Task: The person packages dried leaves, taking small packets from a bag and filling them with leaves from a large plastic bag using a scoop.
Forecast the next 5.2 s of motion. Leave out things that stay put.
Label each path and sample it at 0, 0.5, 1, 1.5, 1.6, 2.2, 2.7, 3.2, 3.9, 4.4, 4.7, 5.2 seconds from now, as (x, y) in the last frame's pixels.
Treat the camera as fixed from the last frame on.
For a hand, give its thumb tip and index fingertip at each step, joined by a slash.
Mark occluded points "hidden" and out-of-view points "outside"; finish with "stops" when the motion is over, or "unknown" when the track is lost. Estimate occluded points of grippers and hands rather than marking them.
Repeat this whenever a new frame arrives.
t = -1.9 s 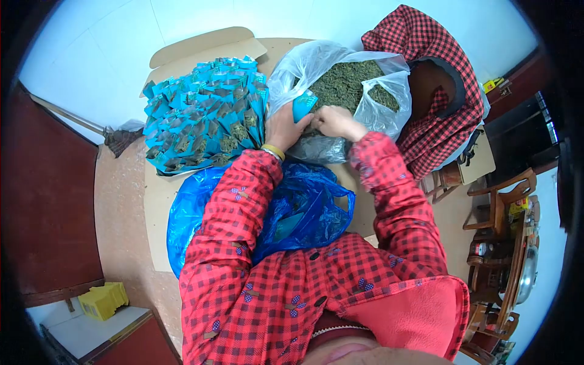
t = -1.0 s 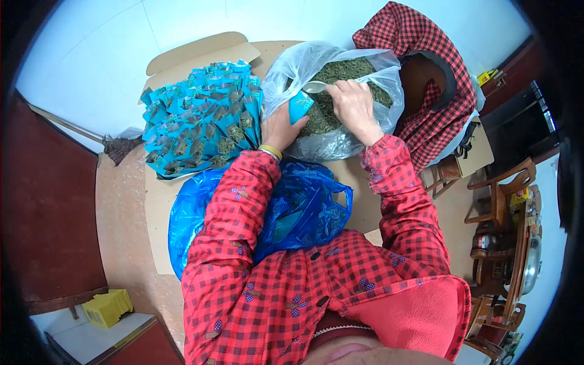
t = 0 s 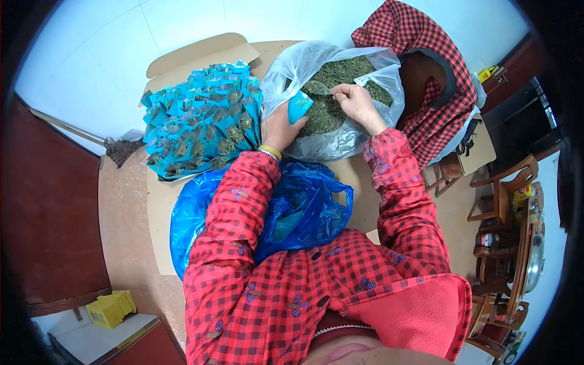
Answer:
small metal spoon: (322, 90) (322, 89) (319, 93) (317, 96) (314, 95) (313, 116) (320, 94) (309, 96) hidden hidden hidden (316, 119)
teal foil packet: (298, 107) (299, 107) (296, 106) (299, 108) (299, 108) (297, 107) (298, 107) (297, 109) (301, 115) (264, 114) (252, 124) hidden
left hand: (307, 119)/(290, 98) (306, 119)/(291, 98) (304, 116)/(287, 102) (308, 120)/(291, 98) (307, 120)/(291, 98) (305, 117)/(289, 100) (306, 120)/(289, 99) (306, 120)/(289, 100) (312, 125)/(294, 104) (323, 137)/(317, 118) (311, 128)/(307, 113) (283, 112)/(279, 108)
right hand: (337, 95)/(333, 94) (341, 98)/(334, 93) (311, 118)/(306, 117) (335, 98)/(329, 96) (332, 102)/(325, 99) (325, 124)/(324, 121) (339, 99)/(331, 97) (332, 107)/(322, 99) (306, 118)/(310, 111) (270, 106)/(279, 101) (246, 124)/(252, 112) (285, 221)/(269, 205)

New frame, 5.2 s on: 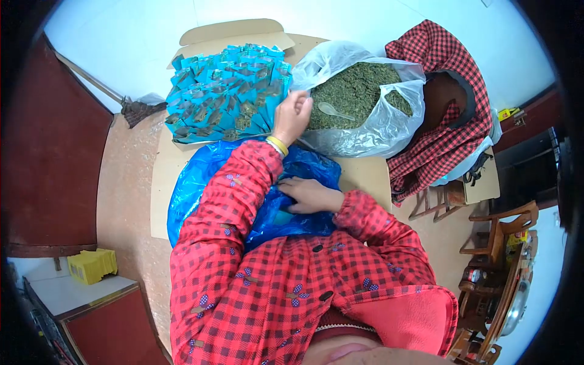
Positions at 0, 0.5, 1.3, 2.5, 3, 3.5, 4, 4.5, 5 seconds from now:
small metal spoon: (333, 111) (333, 111) (333, 111) (333, 111) (336, 105) (338, 99) (353, 99) hidden hidden
teal foil packet: hidden hidden (316, 136) (317, 106) (318, 109) (321, 107) (339, 102) (327, 106) (325, 100)
left hand: (309, 100)/(306, 96) (332, 113)/(332, 110) (306, 89)/(335, 107) (327, 112)/(316, 100) (328, 118)/(318, 97) (330, 115)/(311, 86) (347, 108)/(331, 74) (338, 119)/(329, 90) (336, 115)/(320, 94)
right hand: (288, 206)/(276, 187) (295, 218)/(295, 207) (332, 132)/(320, 126) (345, 116)/(343, 114) (341, 100)/(341, 103) (352, 105)/(350, 104) (370, 101)/(366, 101) (340, 108)/(337, 103) (339, 96)/(337, 92)

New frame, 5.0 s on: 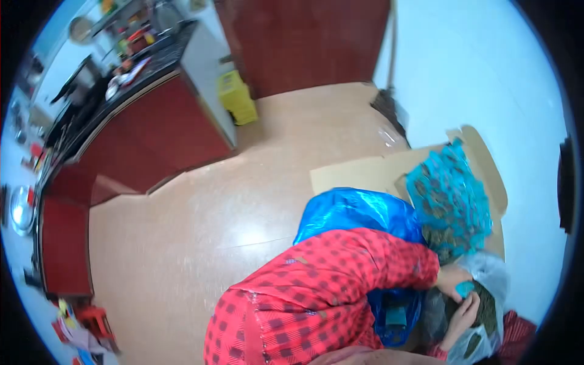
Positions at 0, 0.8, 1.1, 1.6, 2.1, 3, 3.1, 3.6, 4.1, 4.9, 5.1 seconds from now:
small metal spoon: hidden (472, 301) (470, 297) (466, 291) (479, 298) (475, 298) (479, 298) (456, 303) (473, 300) (468, 301) (466, 301)
teal foil packet: (464, 288) (465, 283) (464, 283) (466, 282) (463, 284) (464, 285) (463, 285) (464, 285) (464, 285) (462, 285) (478, 294)
right hand: (470, 298)/(473, 294) (477, 306)/(481, 304) (456, 288)/(457, 286) (476, 296)/(471, 294) (478, 308)/(482, 301) (478, 310)/(477, 304) (481, 309)/(483, 303) (458, 309)/(458, 311) (476, 311)/(476, 304) (460, 288)/(462, 290) (483, 302)/(482, 307)

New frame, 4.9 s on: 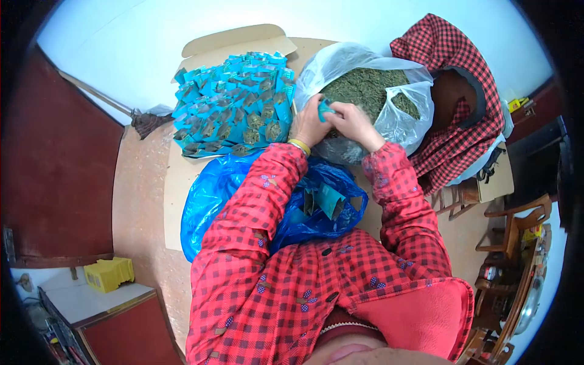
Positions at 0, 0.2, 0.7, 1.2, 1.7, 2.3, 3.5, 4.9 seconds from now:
small metal spoon: (348, 105) (347, 107) (345, 114) (345, 114) (341, 114) (338, 115) (354, 91) hidden
teal foil packet: (325, 110) (340, 97) (288, 113) hidden hidden hidden hidden hidden
teal foil packet: (308, 202) (308, 202) (308, 202) (322, 154) (333, 108) (327, 94) (330, 98) (328, 101)
left hand: (335, 115)/(319, 94) (343, 120)/(322, 97) (336, 123)/(330, 105) (333, 110)/(327, 107) (332, 95)/(340, 107) (335, 99)/(323, 88) (340, 111)/(320, 86) (339, 110)/(319, 85)
right hand: (327, 116)/(331, 112) (352, 92)/(360, 92) (286, 114)/(293, 107) (316, 196)/(304, 190) (348, 98)/(345, 91) (352, 120)/(347, 116) (368, 92)/(365, 92) (344, 102)/(341, 102)

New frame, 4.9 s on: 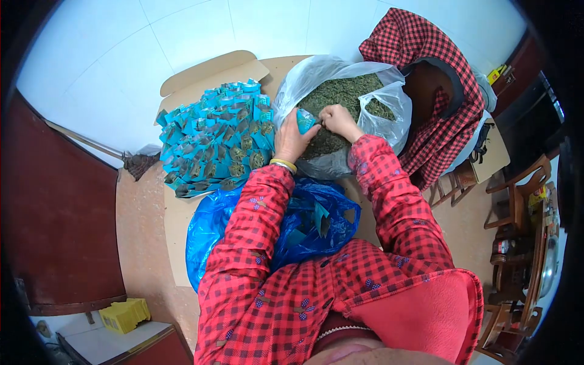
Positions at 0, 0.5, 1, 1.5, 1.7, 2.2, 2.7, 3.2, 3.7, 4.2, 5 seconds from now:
small metal spoon: hidden (319, 110) (317, 111) (316, 111) (330, 106) (317, 112) (314, 107) (316, 114) (317, 121) (319, 127) hidden
teal foil packet: (306, 121) (307, 122) (305, 121) (306, 121) (306, 121) (305, 121) (305, 121) (306, 120) (269, 137) hidden hidden
teal foil packet: (321, 218) (321, 218) (321, 218) (321, 218) (321, 218) (321, 218) (321, 218) (321, 218) (321, 218) (321, 218) (312, 126)
left hand: (318, 127)/(294, 106) (320, 130)/(295, 107) (317, 128)/(293, 107) (318, 129)/(294, 106) (318, 129)/(294, 106) (313, 126)/(293, 107) (316, 128)/(293, 106) (314, 129)/(294, 105) (324, 139)/(325, 123) (309, 124)/(303, 119) (327, 135)/(323, 133)
right hand: (322, 117)/(320, 118) (337, 117)/(333, 114) (317, 113)/(314, 113) (332, 117)/(327, 113) (339, 112)/(339, 109) (327, 108)/(322, 107) (333, 114)/(326, 110) (308, 124)/(313, 121) (275, 132)/(281, 126) (328, 226)/(312, 221) (318, 114)/(313, 115)

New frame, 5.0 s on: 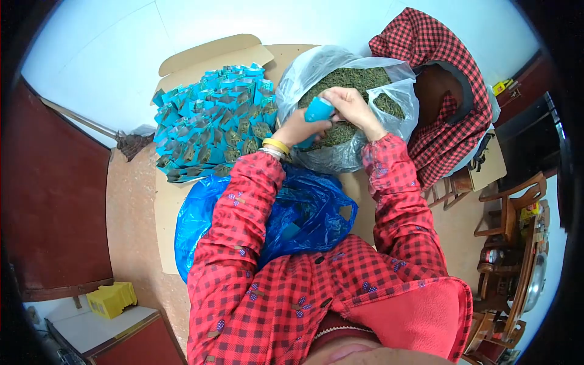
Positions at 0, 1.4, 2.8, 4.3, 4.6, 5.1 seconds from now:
left hand: (330, 127)/(326, 125) (320, 115)/(299, 95) (320, 121)/(298, 96) stops
right hand: (323, 104)/(317, 105) (347, 97)/(342, 95) (348, 99)/(345, 96) (320, 110)/(320, 110) (339, 95)/(334, 94) (340, 106)/(334, 102)

